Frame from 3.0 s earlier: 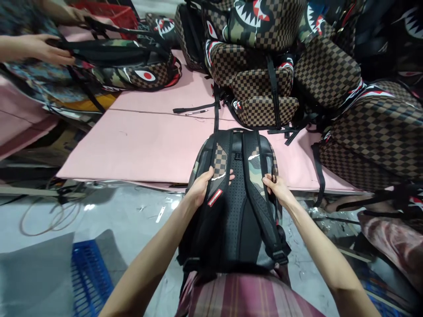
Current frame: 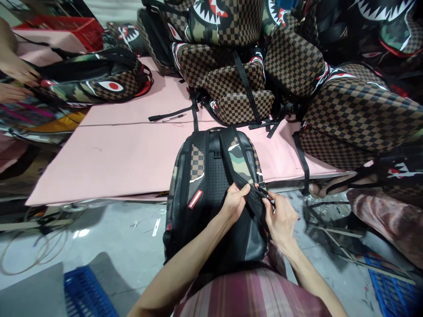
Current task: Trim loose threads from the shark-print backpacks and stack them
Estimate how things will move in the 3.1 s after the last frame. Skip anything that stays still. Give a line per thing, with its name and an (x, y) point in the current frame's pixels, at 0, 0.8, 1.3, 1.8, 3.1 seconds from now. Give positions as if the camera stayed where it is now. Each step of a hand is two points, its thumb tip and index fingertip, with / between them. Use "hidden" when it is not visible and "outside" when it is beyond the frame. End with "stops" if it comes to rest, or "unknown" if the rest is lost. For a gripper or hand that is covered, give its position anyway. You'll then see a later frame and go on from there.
small metal thread snips: (266, 195) (267, 192) (272, 198) (277, 204) (260, 195)
left hand: (253, 185)/(251, 181) (253, 183)/(252, 179) (253, 184)/(251, 182) (241, 190)/(236, 181) (251, 185)/(247, 193)
right hand: (267, 200)/(267, 196) (263, 195)/(263, 191) (261, 194)/(260, 192) (282, 194)/(280, 191) (263, 198)/(259, 195)

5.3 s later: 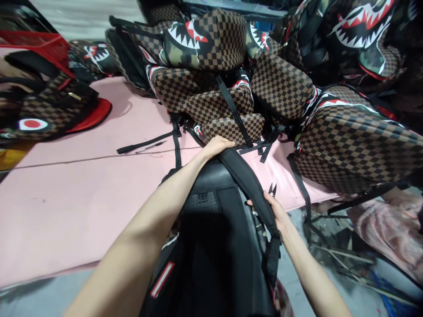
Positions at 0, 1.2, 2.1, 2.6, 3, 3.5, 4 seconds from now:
checkered camo shark-print backpack with black back panel: (215, 242) (200, 261) (209, 250) (198, 254) (197, 262) (204, 274) outside
small metal thread snips: (273, 191) (274, 194) (273, 192) (273, 192) (273, 194) (284, 206) (300, 264)
left hand: (235, 143)/(232, 149) (124, 184)/(131, 190) unknown
right hand: (261, 192)/(251, 196) (261, 201)/(252, 200) (261, 201)/(255, 199) (260, 202)/(253, 200) (261, 201)/(253, 198) (271, 211)/(268, 207) (306, 270)/(303, 259)

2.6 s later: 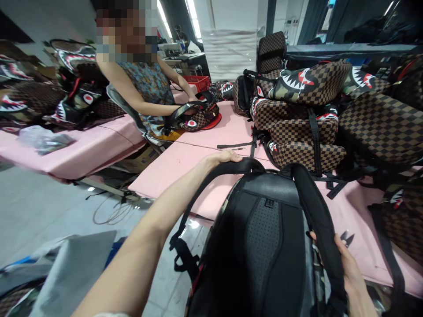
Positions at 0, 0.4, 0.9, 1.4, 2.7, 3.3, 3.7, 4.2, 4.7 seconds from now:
checkered camo shark-print backpack with black back panel: (263, 251) (260, 258) (260, 273) (245, 310) (251, 267) outside (255, 286) (256, 294) (256, 284)
small metal thread snips: (346, 239) (346, 240) (361, 265) outside hidden outside outside hidden hidden
left hand: (244, 160)/(244, 166) (242, 167)/(248, 174) (187, 254)/(190, 248) (159, 278)/(171, 270) unknown
right hand: (325, 240)/(316, 234) (326, 241)/(317, 232) (340, 259)/(333, 253) outside outside outside outside unknown

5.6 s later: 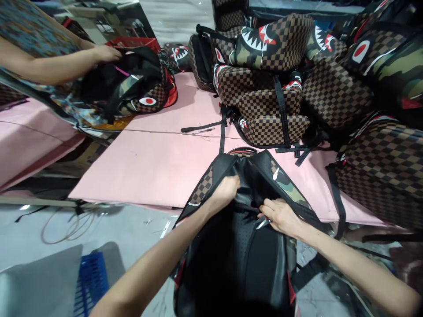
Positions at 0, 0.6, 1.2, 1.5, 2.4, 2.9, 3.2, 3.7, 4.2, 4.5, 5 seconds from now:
checkered camo shark-print backpack with black back panel: (238, 242) (239, 243) (238, 239) (237, 239) (236, 278) outside outside outside outside (220, 311) (220, 310)
small metal thread snips: (263, 222) (262, 207) hidden hidden (285, 300) (249, 294) (239, 293) (245, 264) hidden hidden hidden
left hand: (240, 185)/(240, 188) (251, 192)/(250, 194) (241, 191)/(244, 194) (242, 190)/(245, 194) (220, 274)/(227, 275) outside outside (214, 309)/outside (230, 270)/(233, 254) (232, 258)/(231, 259) (222, 238)/(219, 246)
right hand: (258, 214)/(263, 216) (260, 202)/(260, 199) (253, 187)/(254, 186) (250, 187)/(252, 186) (287, 268)/(270, 268) (253, 308)/(257, 293) (241, 293)/(243, 283) (238, 267)/(240, 263) (247, 235)/(248, 235) (248, 232)/(249, 232) (243, 249)/(245, 248)

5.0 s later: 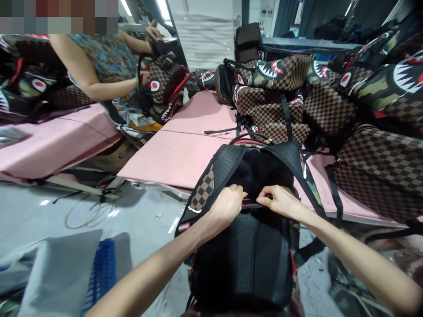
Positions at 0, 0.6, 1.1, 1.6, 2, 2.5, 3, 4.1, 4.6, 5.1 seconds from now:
checkered camo shark-print backpack with black back panel: (243, 231) (243, 232) (243, 206) (267, 196) (292, 188) (292, 191) (275, 196) (268, 197) (265, 196) (264, 197)
small metal thread snips: hidden hidden hidden (336, 258) (311, 249) (284, 240) hidden (328, 242) (258, 206) (259, 207)
left hand: (244, 192)/(240, 200) (241, 191)/(239, 199) (217, 240)/(226, 224) (223, 232)/(237, 224) (282, 234)/(285, 218) (271, 231)/(279, 221) (245, 232)/(247, 215) (234, 205)/(237, 197) (238, 201)/(239, 202) (236, 201)/(238, 199)
right hand: (258, 199)/(259, 202) (254, 199)/(256, 203) (288, 192)/(286, 188) (337, 241)/(326, 248) (326, 240)/(326, 227) (292, 238)/(282, 233) (332, 238)/(328, 234) (321, 230)/(324, 225) (259, 210)/(260, 205) (260, 210)/(260, 204)

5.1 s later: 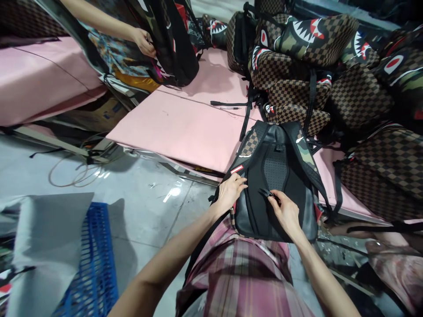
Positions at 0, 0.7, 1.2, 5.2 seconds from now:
checkered camo shark-print backpack with black back panel: (274, 185) (275, 184) (274, 187) (390, 201)
right hand: (271, 198)/(270, 192) (256, 186)/(254, 187) (256, 188)/(255, 191) (288, 216)/(283, 224)

